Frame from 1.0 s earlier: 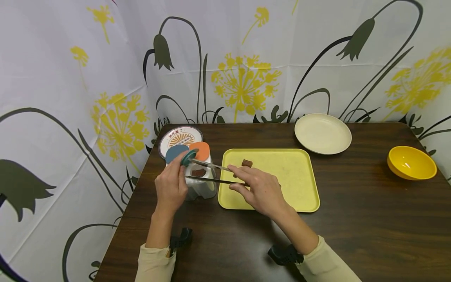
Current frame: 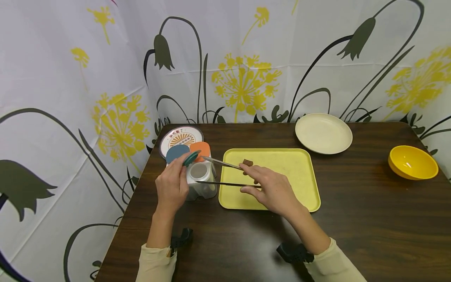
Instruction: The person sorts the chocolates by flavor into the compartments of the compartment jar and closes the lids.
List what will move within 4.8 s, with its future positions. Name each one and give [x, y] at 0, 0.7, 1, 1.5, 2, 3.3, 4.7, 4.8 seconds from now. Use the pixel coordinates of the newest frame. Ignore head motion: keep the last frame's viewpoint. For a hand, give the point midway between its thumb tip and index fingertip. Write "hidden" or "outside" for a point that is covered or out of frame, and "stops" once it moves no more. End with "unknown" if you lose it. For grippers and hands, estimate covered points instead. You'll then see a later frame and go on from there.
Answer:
metal tongs: [238, 176] [269, 170] [268, 172] [268, 172] [268, 173] [269, 171] [264, 166] [263, 166]
brown chocolate square: [248, 163] [248, 163] [248, 163] [248, 163] [248, 163] [248, 161] [240, 152] [237, 153]
right hand: [232, 178] [260, 170] [259, 172] [259, 172] [259, 172] [260, 172] [257, 167] [255, 167]

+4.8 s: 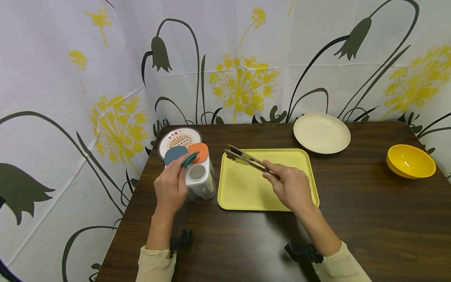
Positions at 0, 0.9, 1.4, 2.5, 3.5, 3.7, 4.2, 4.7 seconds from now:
metal tongs: [261, 166] [233, 175] [229, 177] [232, 177] [275, 177] [286, 180] [320, 183] [345, 189]
brown chocolate square: [235, 154] [205, 166] [199, 169] hidden hidden hidden hidden hidden
right hand: [254, 168] [229, 177] [223, 178] [226, 179] [265, 178] [276, 180] [312, 184] [337, 188]

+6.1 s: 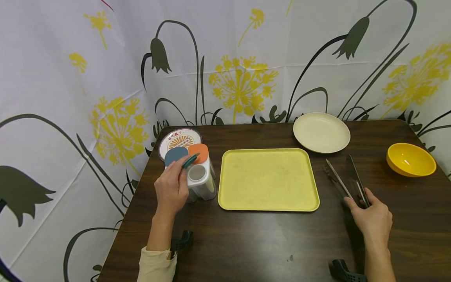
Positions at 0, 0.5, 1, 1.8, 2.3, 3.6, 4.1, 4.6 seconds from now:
teal flip lid: [190, 161] [190, 161] [190, 161] [192, 164] [195, 168] [198, 172] stops
left hand: [179, 163] [180, 163] [180, 163] [183, 164] [186, 168] stops
right hand: [347, 191] [346, 190] [348, 189] [294, 177] [235, 192] [195, 184] [190, 181] [190, 180]

